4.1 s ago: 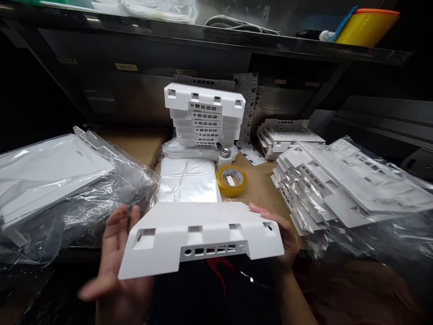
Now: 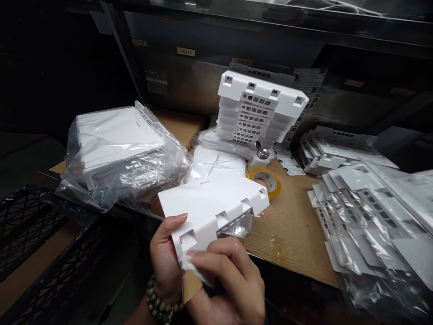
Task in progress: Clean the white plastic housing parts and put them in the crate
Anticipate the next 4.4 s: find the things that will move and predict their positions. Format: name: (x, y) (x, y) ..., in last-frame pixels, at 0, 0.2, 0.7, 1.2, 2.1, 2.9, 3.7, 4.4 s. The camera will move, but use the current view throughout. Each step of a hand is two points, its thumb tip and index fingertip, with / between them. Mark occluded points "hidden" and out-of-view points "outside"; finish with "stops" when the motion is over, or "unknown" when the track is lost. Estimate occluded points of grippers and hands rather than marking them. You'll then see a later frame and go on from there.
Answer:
white plastic housing: (211, 209) (212, 210) (208, 217) (210, 220) (222, 223) (228, 226) (243, 232) (224, 219)
small white cleaning sponge: (193, 265) (205, 242) (304, 226) (298, 224) (298, 226) (326, 232) (334, 247) (190, 286)
left hand: (188, 215)/(202, 193) (187, 209)/(195, 189) (121, 206)/(165, 186) (128, 207)/(168, 189) (136, 212)/(181, 198) (217, 239)/(218, 236) (170, 192)/(201, 181) (200, 187)/(207, 176)
right hand: (192, 258)/(187, 262) (213, 245)/(209, 242) (310, 219)/(297, 218) (303, 223)/(289, 224) (299, 224)/(286, 224) (327, 231)/(320, 225) (341, 243)/(322, 236) (203, 287)/(195, 282)

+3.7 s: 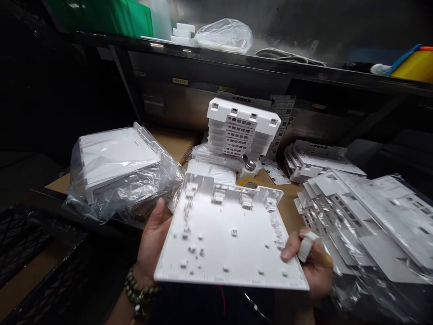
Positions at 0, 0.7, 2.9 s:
white plastic housing: (229, 237) (213, 227) (196, 243)
small white cleaning sponge: (306, 246) (180, 287) (265, 199)
left hand: (164, 203)/(192, 192) (191, 198)/(198, 188) (160, 217)/(174, 207)
right hand: (311, 241)/(298, 238) (192, 289)/(184, 282) (268, 204)/(266, 197)

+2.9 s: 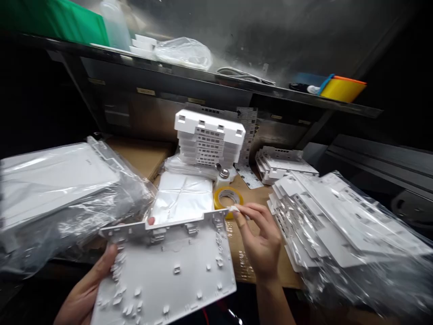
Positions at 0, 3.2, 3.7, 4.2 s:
white plastic housing: (168, 269) outside outside outside
left hand: (121, 247)/(141, 231) outside unknown

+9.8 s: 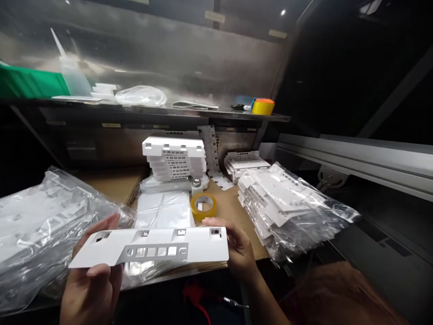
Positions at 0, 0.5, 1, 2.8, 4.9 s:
white plastic housing: (152, 247) (130, 265) (155, 254) (159, 260) hidden
right hand: (215, 237)/(209, 225) (199, 246)/(195, 230) (208, 245)/(206, 232) (219, 250)/(213, 239) (199, 181)/(198, 181)

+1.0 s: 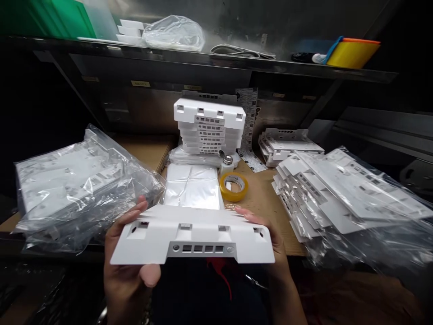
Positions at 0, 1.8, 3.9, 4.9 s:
white plastic housing: (193, 237) (190, 235) hidden (184, 219)
small white cleaning sponge: hidden hidden (229, 158) (207, 205)
right hand: (248, 235)/(246, 220) (257, 241)/(250, 227) (230, 157)/(229, 158) (199, 208)/(194, 206)

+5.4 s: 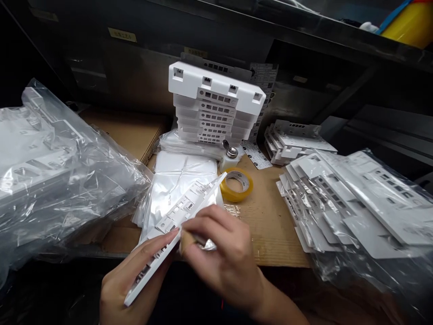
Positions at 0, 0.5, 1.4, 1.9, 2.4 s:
white plastic housing: (175, 233) (170, 229) (168, 230) (176, 234) (199, 226)
small white cleaning sponge: (184, 235) (246, 169) (224, 177) (234, 224) (207, 300)
left hand: (173, 255)/(175, 238) (170, 250)/(166, 237) (166, 252)/(162, 238) (115, 267)/(127, 213) (166, 216)/(185, 202)
right hand: (195, 221)/(188, 222) (250, 170)/(246, 168) (228, 178)/(224, 178) (236, 232)/(230, 226) (206, 312)/(202, 300)

